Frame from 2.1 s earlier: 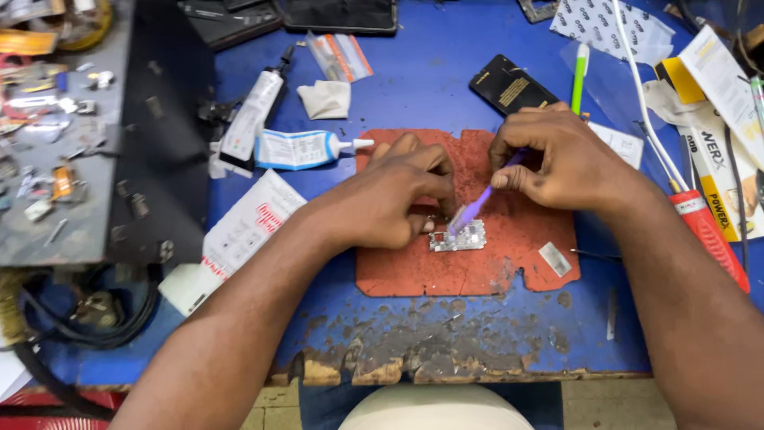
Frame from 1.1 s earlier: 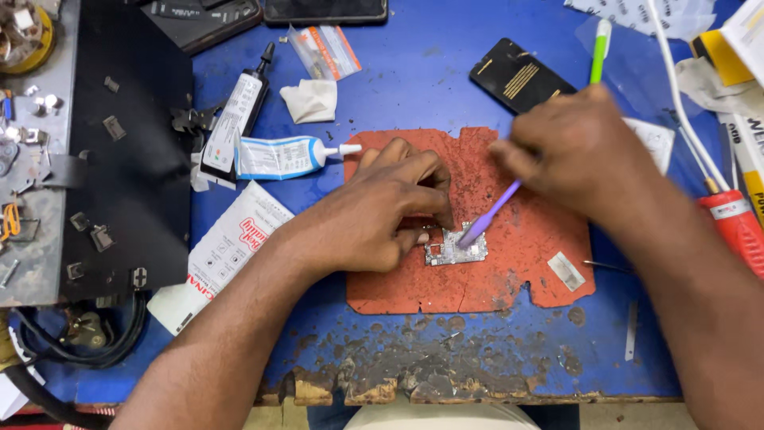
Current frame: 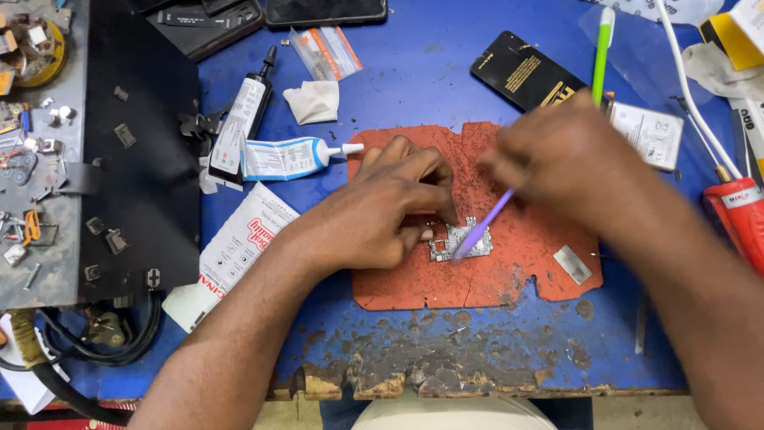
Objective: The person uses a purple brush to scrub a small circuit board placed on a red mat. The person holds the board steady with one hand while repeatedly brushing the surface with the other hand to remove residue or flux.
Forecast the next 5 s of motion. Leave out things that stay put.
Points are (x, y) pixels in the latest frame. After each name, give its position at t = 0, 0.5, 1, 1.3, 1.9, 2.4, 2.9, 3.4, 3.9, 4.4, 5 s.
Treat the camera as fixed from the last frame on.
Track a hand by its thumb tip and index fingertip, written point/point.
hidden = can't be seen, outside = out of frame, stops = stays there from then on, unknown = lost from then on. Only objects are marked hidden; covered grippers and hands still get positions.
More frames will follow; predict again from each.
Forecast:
purple and green toothbrush: (505, 198) (498, 203) (518, 183) (521, 181) (516, 187) (483, 223) (512, 189) (511, 189) (506, 192) (495, 208) (491, 217)
right hand: (489, 168)/(520, 166) (486, 162)/(519, 162) (490, 149)/(527, 149) (492, 150)/(528, 151) (489, 155)/(528, 159) (475, 183)/(505, 180) (495, 155)/(524, 151) (489, 153)/(519, 154) (491, 157)/(529, 156) (486, 168)/(515, 165) (485, 178)/(514, 172)

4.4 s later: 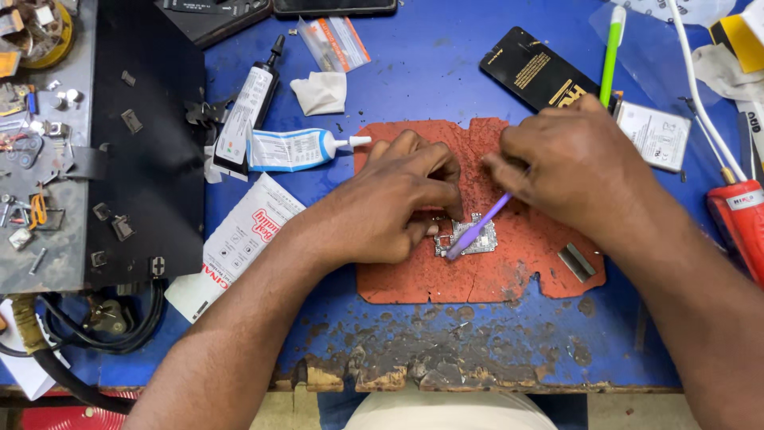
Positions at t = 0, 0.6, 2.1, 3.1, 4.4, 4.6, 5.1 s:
purple and green toothbrush: (501, 203) (497, 213) (516, 189) (500, 208) (517, 199) (517, 200) (538, 183)
right hand: (494, 163)/(524, 161) (492, 173)/(522, 167) (506, 149)/(534, 148) (495, 169)/(525, 167) (506, 167)/(535, 164) (509, 154)/(539, 154) (514, 148)/(540, 146)

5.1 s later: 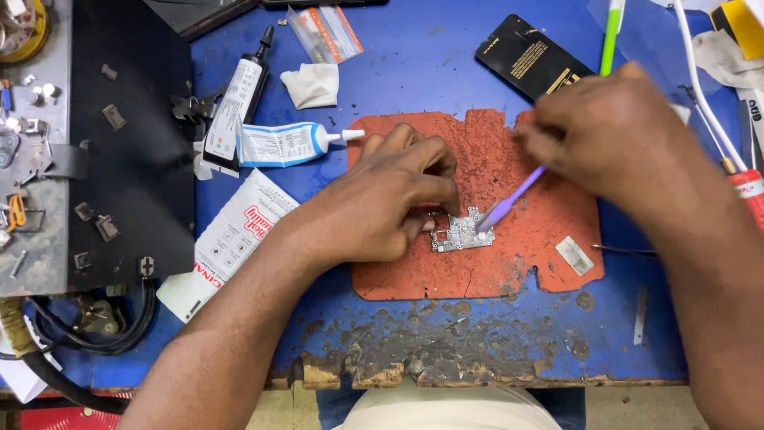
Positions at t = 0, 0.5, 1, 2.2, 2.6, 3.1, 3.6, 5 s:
purple and green toothbrush: (535, 176) (510, 199) (526, 177) (508, 187) (496, 204) (524, 177) (504, 194) (507, 189)
right hand: (511, 140)/(537, 138) (500, 163)/(536, 157) (512, 134)/(548, 135) (496, 147)/(523, 145) (491, 165)/(519, 161) (505, 142)/(538, 143) (491, 162)/(521, 158) (496, 148)/(529, 150)

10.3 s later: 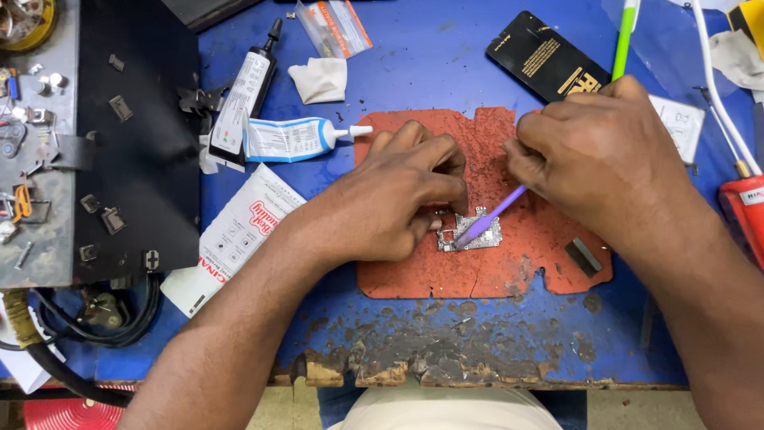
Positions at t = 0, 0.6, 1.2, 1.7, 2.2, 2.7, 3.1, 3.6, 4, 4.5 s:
purple and green toothbrush: (517, 193) (525, 186) (521, 186) (527, 183) (530, 181) (521, 190) (536, 178) (514, 192) (530, 183) (517, 197)

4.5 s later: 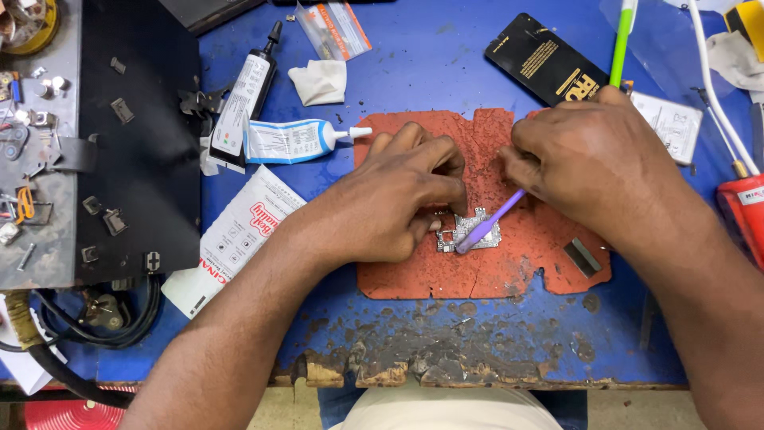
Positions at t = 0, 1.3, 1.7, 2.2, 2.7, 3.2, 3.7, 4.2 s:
purple and green toothbrush: (516, 197) (517, 198) (520, 196) (527, 182) (520, 183) (509, 192) (530, 180) (519, 190)
right hand: (509, 158)/(542, 155) (511, 156)/(545, 155) (512, 160)/(539, 157) (513, 142)/(543, 141) (506, 144)/(536, 145) (504, 150)/(533, 151) (507, 141)/(540, 144) (510, 152)/(540, 154)

